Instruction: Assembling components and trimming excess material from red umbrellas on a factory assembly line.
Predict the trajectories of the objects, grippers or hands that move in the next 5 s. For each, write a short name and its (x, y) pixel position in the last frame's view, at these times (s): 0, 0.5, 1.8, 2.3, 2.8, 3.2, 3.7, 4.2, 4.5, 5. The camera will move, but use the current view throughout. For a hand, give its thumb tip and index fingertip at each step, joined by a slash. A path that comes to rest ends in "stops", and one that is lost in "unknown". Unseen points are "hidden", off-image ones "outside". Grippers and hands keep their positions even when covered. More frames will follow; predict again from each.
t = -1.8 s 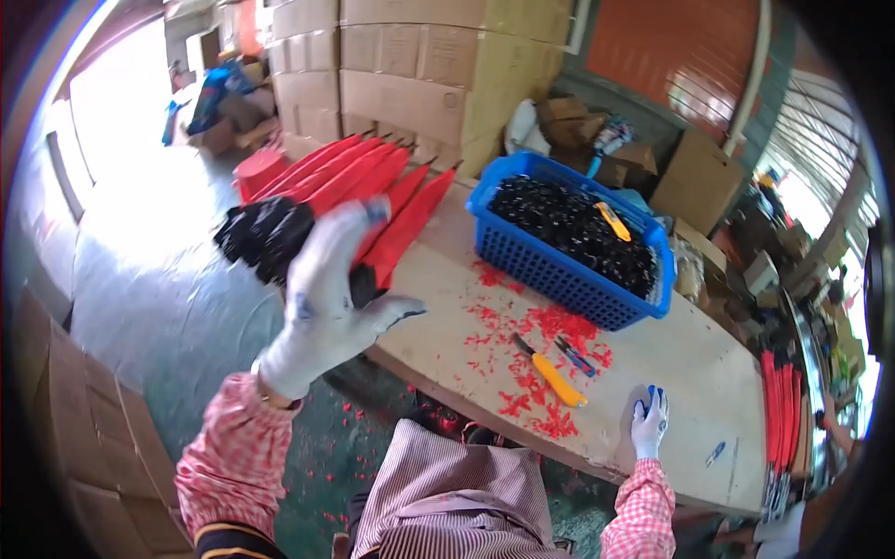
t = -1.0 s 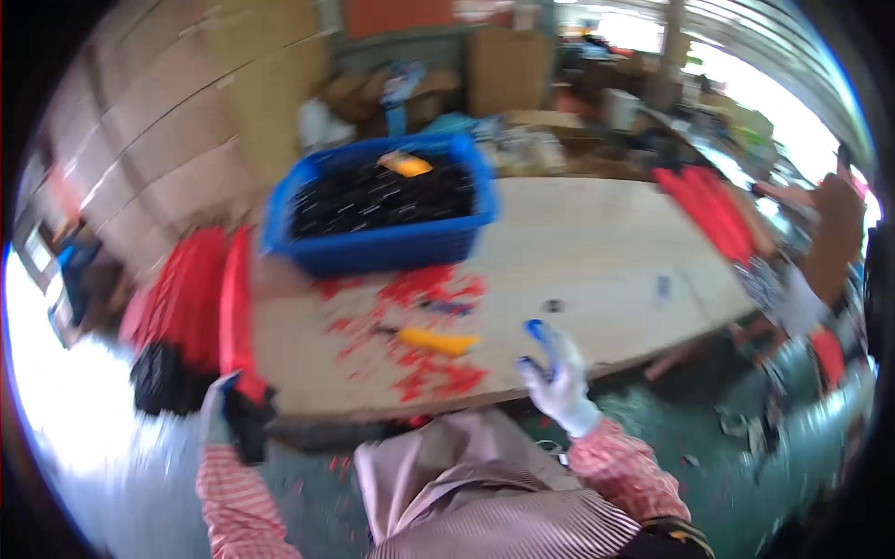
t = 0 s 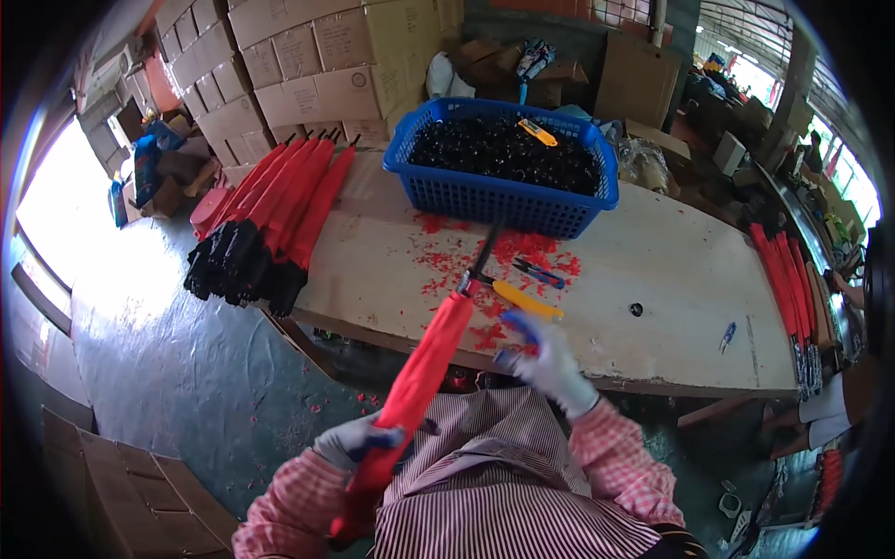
red folded umbrella: (417, 384) (448, 380) (445, 405) (431, 394) (458, 405) (461, 406) (448, 402) (460, 406) (471, 411) (460, 391)
yellow utility knife: (520, 298) (529, 279) (520, 358) (522, 349) (527, 352) (530, 351) (536, 355) (541, 358) (539, 355) (590, 307)
left hand: (404, 447)/(421, 427) (413, 415)/(460, 431) (439, 432)/(456, 427) (437, 395)/(481, 403) (470, 421)/(470, 405) (479, 420)/(476, 405) (470, 396)/(491, 411) (462, 380)/(478, 398) (493, 423)/(491, 414) (472, 419)/(458, 393)
right hand: (504, 364)/(514, 322) (534, 306)/(538, 292) (520, 369)/(517, 353) (523, 364)/(525, 348) (526, 363)/(530, 348) (528, 366)/(532, 351) (537, 369)/(539, 352) (540, 373)/(545, 355) (538, 371)/(544, 354) (593, 331)/(596, 315)

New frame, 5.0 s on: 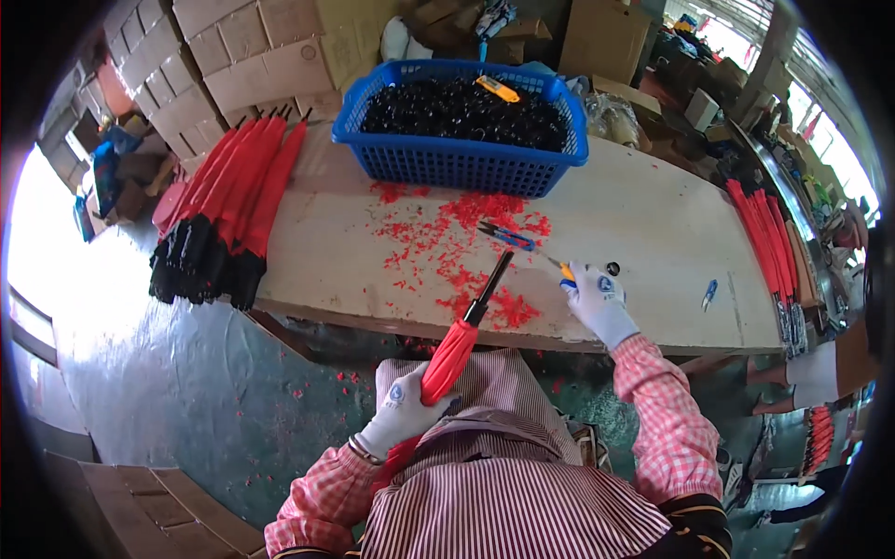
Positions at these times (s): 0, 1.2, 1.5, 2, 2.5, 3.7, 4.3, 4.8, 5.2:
red folded umbrella: (436, 377) (463, 350) (483, 363) (522, 371) (518, 376) (523, 434) (517, 440) (493, 420) (483, 374)
small black cap: (613, 268) (612, 271) (619, 255) (568, 317) (561, 313) (523, 383) (527, 393) (554, 370) (544, 312)
left hand: (452, 405)/(434, 378) (448, 393)/(467, 398) (491, 400)/(488, 387) (531, 413)/(513, 378) (523, 408)/(509, 384) (469, 465)/(493, 442) (467, 468)/(489, 432) (483, 455)/(494, 439) (489, 404)/(477, 377)
right hand: (572, 298)/(574, 281) (621, 283)/(630, 266) (630, 262)/(623, 256) (598, 317)/(581, 310) (561, 355)/(558, 328) (570, 436)/(545, 410) (578, 458)/(543, 421) (577, 410)/(528, 354) (532, 364)/(528, 324)

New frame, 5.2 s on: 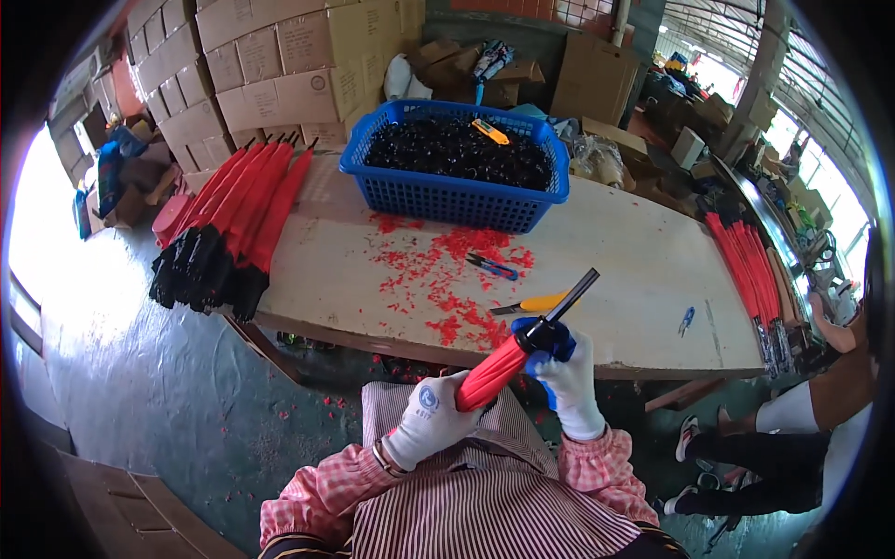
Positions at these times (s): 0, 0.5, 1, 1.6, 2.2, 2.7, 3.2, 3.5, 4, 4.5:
red folded umbrella: (485, 382) (497, 398) (491, 387) (496, 394) (496, 379) (498, 384) (503, 387) (507, 398) (527, 397) (529, 393)
small black cap: (536, 334) (552, 359) (543, 350) (547, 363) (543, 343) (546, 352) (557, 363) (577, 367) (572, 360) (571, 353)
left hand: (488, 412)/(478, 390) (487, 453)/(496, 436) (493, 430)/(488, 398) (490, 431)/(489, 414) (497, 417)/(492, 396) (496, 418)/(487, 400) (490, 435)/(500, 390) (453, 446)/(478, 421) (549, 424)/(546, 400) (545, 419)/(538, 397)
right hand: (529, 364)/(524, 336) (555, 405)/(520, 357) (541, 374)/(523, 345) (538, 369)/(524, 344) (547, 364)/(546, 318) (543, 376)/(556, 320) (547, 384)/(571, 325) (574, 395)/(579, 324) (564, 382)/(570, 319) (562, 376)/(571, 323)

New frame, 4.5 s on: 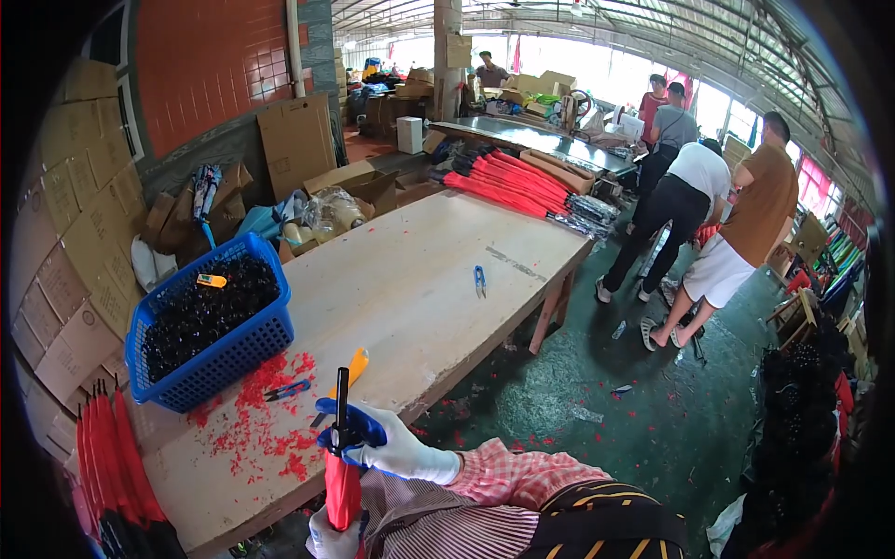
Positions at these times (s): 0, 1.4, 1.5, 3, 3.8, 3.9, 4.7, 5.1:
red folded umbrella: (343, 492) (351, 476) (350, 478) (357, 479) (364, 474) (352, 471) (401, 288) (381, 290)
small black cap: (340, 440) (348, 412) (345, 417) (359, 414) (372, 404) (360, 404) hidden hidden
left hand: (378, 496)/(357, 486) (367, 516)/(343, 509) (368, 518)/(344, 510) (383, 528)/(357, 516) (409, 499)/(374, 471) (371, 498)/(339, 480) (257, 520)/(253, 514) (190, 539)/(172, 540)
right hand: (345, 466)/(324, 415) (358, 437)/(341, 390) (358, 437)/(342, 392) (365, 438)/(348, 395) (371, 428)/(364, 382) (370, 435)/(359, 387) (414, 322)/(422, 294) (402, 311)/(403, 284)

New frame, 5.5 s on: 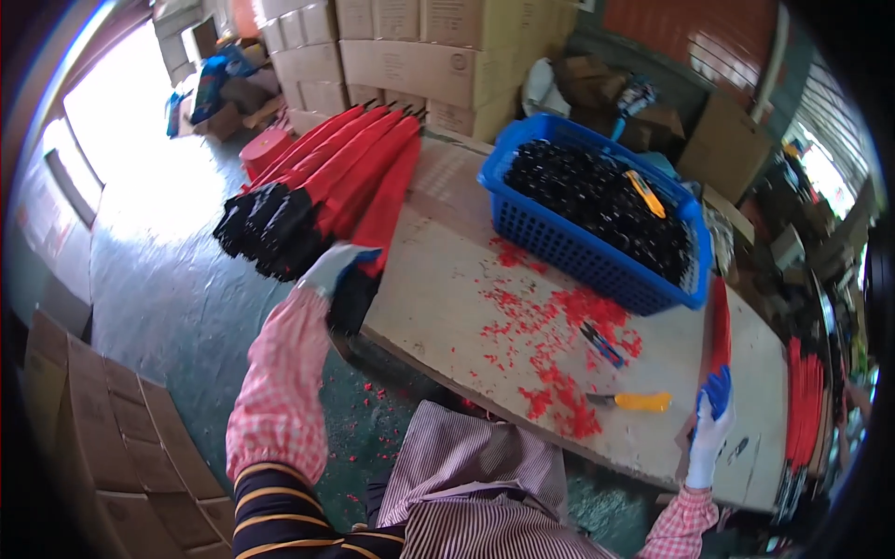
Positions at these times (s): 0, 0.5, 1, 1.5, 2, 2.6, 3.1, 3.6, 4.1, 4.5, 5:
red folded umbrella: (382, 217) (543, 432) (536, 463) (479, 448) (470, 458) (454, 457) (472, 470) (472, 464) (475, 473) (464, 474) (464, 486)
yellow utility knife: (635, 401) (635, 401) (635, 401) (638, 397) (585, 400) (608, 365) (564, 454) (547, 457) stops
left hand: (384, 269)/(381, 268) (379, 545)/(405, 503) (551, 488)/(569, 478) (491, 444)/(513, 448) (471, 448)/(498, 453) (448, 451)/(469, 462) (478, 475)/(469, 489) (478, 475)/(472, 487) (500, 484)/(501, 467) (494, 466)/(510, 484) (494, 472)/(501, 477)
right hand: (708, 412)/(727, 389) (489, 492)/(492, 440) (465, 524)/(461, 496) (635, 423)/(643, 395) (590, 398)/(577, 396) (614, 367)/(590, 363) (556, 465)/(561, 447) (540, 471)/(543, 450) (544, 468)/(551, 452) stops

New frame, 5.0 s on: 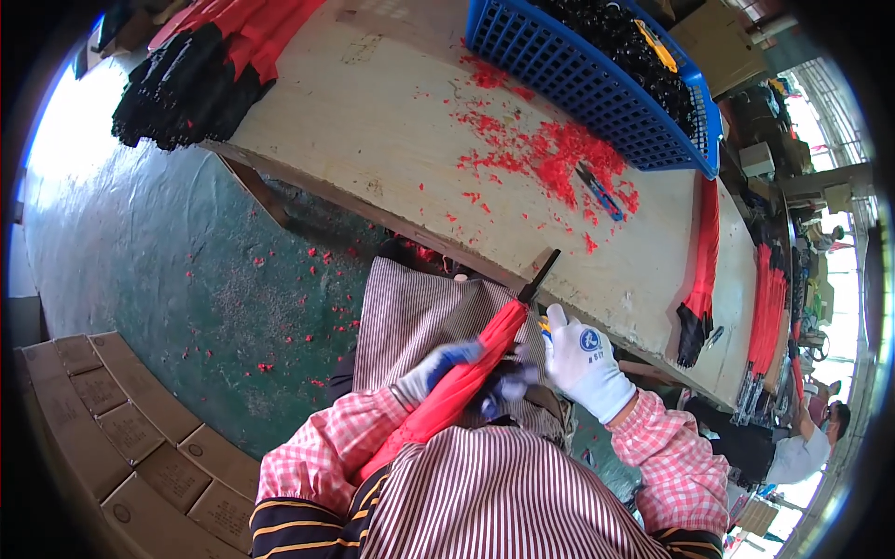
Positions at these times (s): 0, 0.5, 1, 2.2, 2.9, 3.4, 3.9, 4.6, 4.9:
red folded umbrella: (459, 384) (461, 387) (474, 366) (484, 362) (516, 347) (539, 382) (520, 353) (501, 343) (493, 365)
yellow utility knife: (545, 327) (551, 328) (550, 325) (654, 264) (659, 280) (659, 280) (659, 280) hidden hidden
blue thread snips: (600, 193) (600, 193) (600, 193) (600, 193) (600, 193) (600, 193) (600, 193) (612, 193) (659, 252)
left hand: (494, 356)/(497, 356) (506, 366)/(500, 359) (508, 375)/(493, 343) (520, 387)/(510, 357) (553, 373)/(534, 333) (547, 400)/(557, 356) (532, 382)/(537, 350) (525, 372)/(517, 349) (522, 393)/(519, 373)
right hand: (551, 342)/(559, 320) (553, 348)/(561, 329) (556, 348)/(565, 329) (650, 287)/(663, 268) (596, 454)/(623, 431) (588, 422)/(603, 359) (615, 365)/(622, 339) (625, 224)/(632, 199) (660, 287)/(654, 255)

